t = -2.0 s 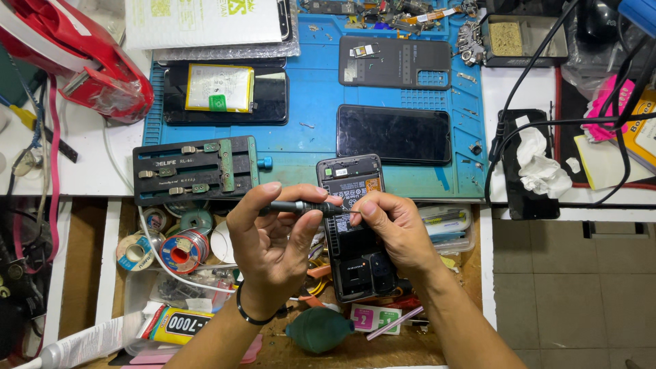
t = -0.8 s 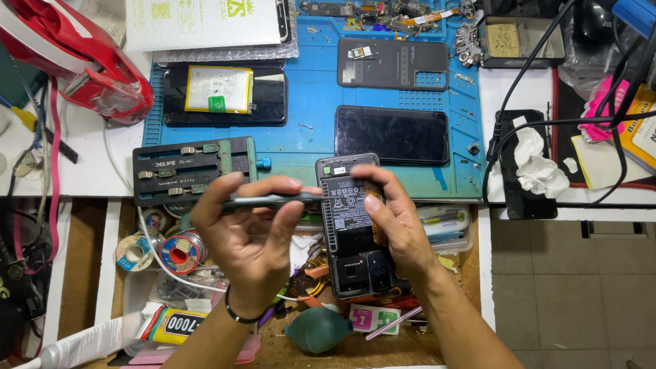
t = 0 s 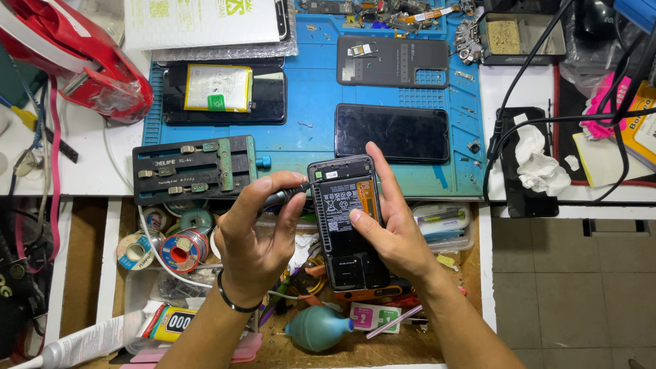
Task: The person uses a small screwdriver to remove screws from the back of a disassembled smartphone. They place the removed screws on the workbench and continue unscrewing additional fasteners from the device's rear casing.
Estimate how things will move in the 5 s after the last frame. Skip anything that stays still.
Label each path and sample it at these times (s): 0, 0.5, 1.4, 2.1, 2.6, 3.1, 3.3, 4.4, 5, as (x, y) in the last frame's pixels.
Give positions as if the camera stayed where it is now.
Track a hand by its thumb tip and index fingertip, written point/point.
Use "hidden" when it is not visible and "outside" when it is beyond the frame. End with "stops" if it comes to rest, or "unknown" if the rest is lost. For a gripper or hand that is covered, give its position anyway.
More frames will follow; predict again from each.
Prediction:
small dark precision screwdriver: (284, 195) (289, 184) (311, 157) (325, 164) (315, 155) (315, 157) (312, 161) (356, 63) (391, 23)
left hand: (301, 200)/(266, 184) (307, 188)/(285, 154) (332, 156)/(315, 126) (327, 171)/(336, 139) (327, 157)/(319, 134) (328, 158)/(317, 132) (324, 167)/(319, 134) (360, 73)/(370, 31) (387, 37)/outside
right hand: (351, 212)/(369, 145) (348, 213)/(347, 168) stops

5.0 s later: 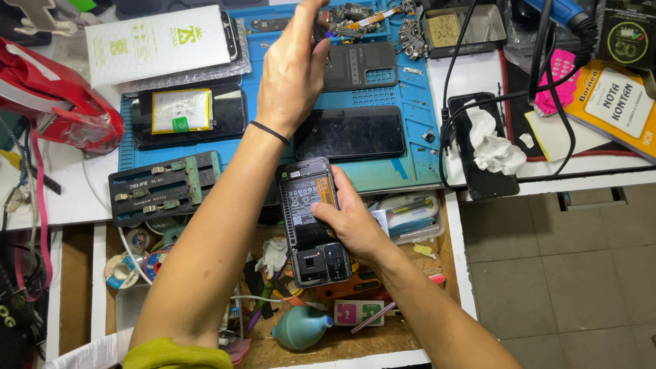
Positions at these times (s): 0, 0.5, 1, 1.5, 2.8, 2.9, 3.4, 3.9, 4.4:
small dark precision screwdriver: (319, 33) (218, 178) (219, 187) (241, 198) (256, 216) (254, 214) (247, 202) (244, 204) (217, 193)
left hand: (320, 46)/(327, 2) (228, 185)/(175, 162) (227, 195)/(177, 168) (253, 209)/(211, 178) (266, 231)/(218, 216) (263, 228)/(218, 210) (257, 210)/(213, 181) (255, 211)/(209, 184) (234, 196)/(195, 179)
right hand: (311, 204)/(309, 167) (310, 209)/(308, 165) (314, 208)/(299, 177) (306, 201)/(308, 213) (314, 197)/(313, 214) (314, 197)/(312, 214) (308, 200)/(302, 218) (315, 192)/(300, 212) (307, 213)/(329, 144)

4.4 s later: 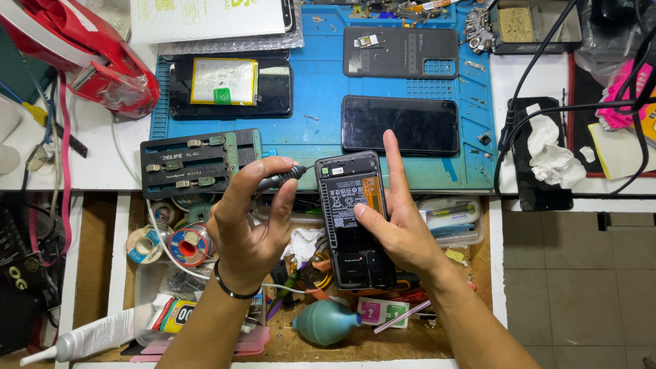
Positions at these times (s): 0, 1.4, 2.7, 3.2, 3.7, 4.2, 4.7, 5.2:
small dark precision screwdriver: (279, 178) (284, 179) (307, 158) (299, 144) (313, 158) (298, 147) (298, 148) (310, 158)
left hand: (293, 183)/(262, 161) (305, 187)/(272, 154) (318, 167)/(311, 131) (313, 150)/(294, 116) (335, 174)/(317, 135) (319, 147)/(293, 118) (319, 149)/(291, 122) (327, 166)/(313, 130)
right hand: (358, 208)/(389, 136) (346, 215)/(349, 155) (347, 209)/(345, 172) stops

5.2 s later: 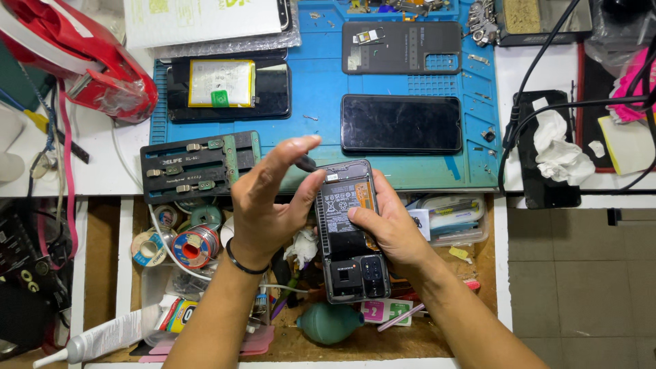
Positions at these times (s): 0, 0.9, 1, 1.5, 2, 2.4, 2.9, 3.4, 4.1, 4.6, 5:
small dark precision screwdriver: (305, 164) (294, 156) (288, 150) (297, 159) (289, 151) (299, 156) (290, 154) (278, 155) (375, 19) (370, 15) (279, 158)
left hand: (324, 171)/(306, 137) (318, 167)/(284, 125) (314, 158)/(274, 120) (311, 163)/(293, 134) (309, 151)/(276, 123) (314, 160)/(296, 131) (308, 157)/(280, 127) (296, 160)/(241, 136) (376, 29)/(380, 18) (373, 23)/(378, 13) (283, 162)/(235, 126)
right hand: (346, 209)/(345, 169) (346, 209)/(346, 170) (346, 208)/(346, 169) (347, 208)/(347, 169) (347, 209)/(347, 170) (347, 208)/(347, 169) (347, 212)/(345, 172) (350, 210)/(344, 168) (350, 212)/(345, 172) (351, 211)/(343, 172) (356, 212)/(363, 148)

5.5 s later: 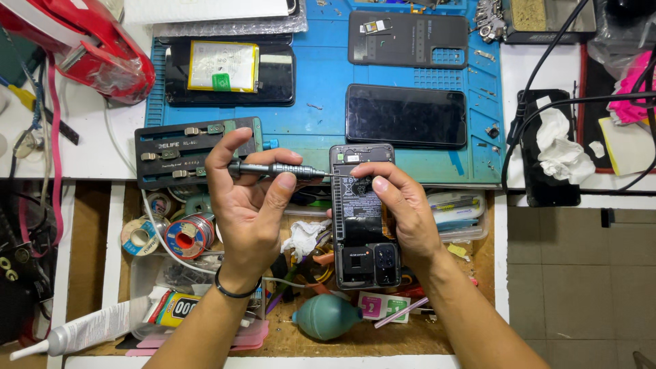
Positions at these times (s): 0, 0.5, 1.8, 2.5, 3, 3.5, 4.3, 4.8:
opened smartphone with exposed battery: (365, 216) (365, 215) (361, 217) (361, 217) (350, 218) (343, 236) (344, 236) (349, 238)
small dark precision screwdriver: (282, 169) (293, 176) (299, 181) (304, 185) (267, 192) (296, 202) (306, 196) (353, 162)
left hand: (287, 177)/(248, 138) (302, 184)/(268, 142) (310, 188)/(275, 144) (317, 196)/(269, 135) (288, 195)/(236, 183) (309, 208)/(285, 193) (315, 205)/(284, 186) (367, 167)/(357, 134)
right hand: (372, 182)/(353, 175) (364, 188)/(364, 189) (358, 187)/(359, 205) (368, 180)/(359, 201) (354, 200)/(373, 133) (337, 221)/(328, 170) (338, 220)/(328, 169) (345, 211)/(333, 166)

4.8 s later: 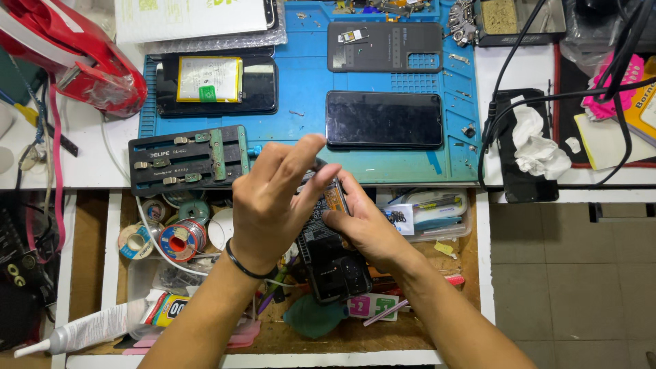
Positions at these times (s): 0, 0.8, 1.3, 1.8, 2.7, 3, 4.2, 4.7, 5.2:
left hand: (334, 168)/(320, 138) (334, 162)/(331, 130) (355, 178)/(333, 136) (329, 159)/(332, 132) (335, 151)/(326, 126) (329, 165)/(333, 138) (329, 152)/(312, 126) (342, 169)/(328, 135) (327, 154)/(320, 129)
right hand: (322, 212)/(312, 170) (325, 214)/(321, 164) (316, 209)/(325, 162) (320, 212)/(320, 167) (314, 207)/(308, 167) (319, 212)/(315, 167) stops

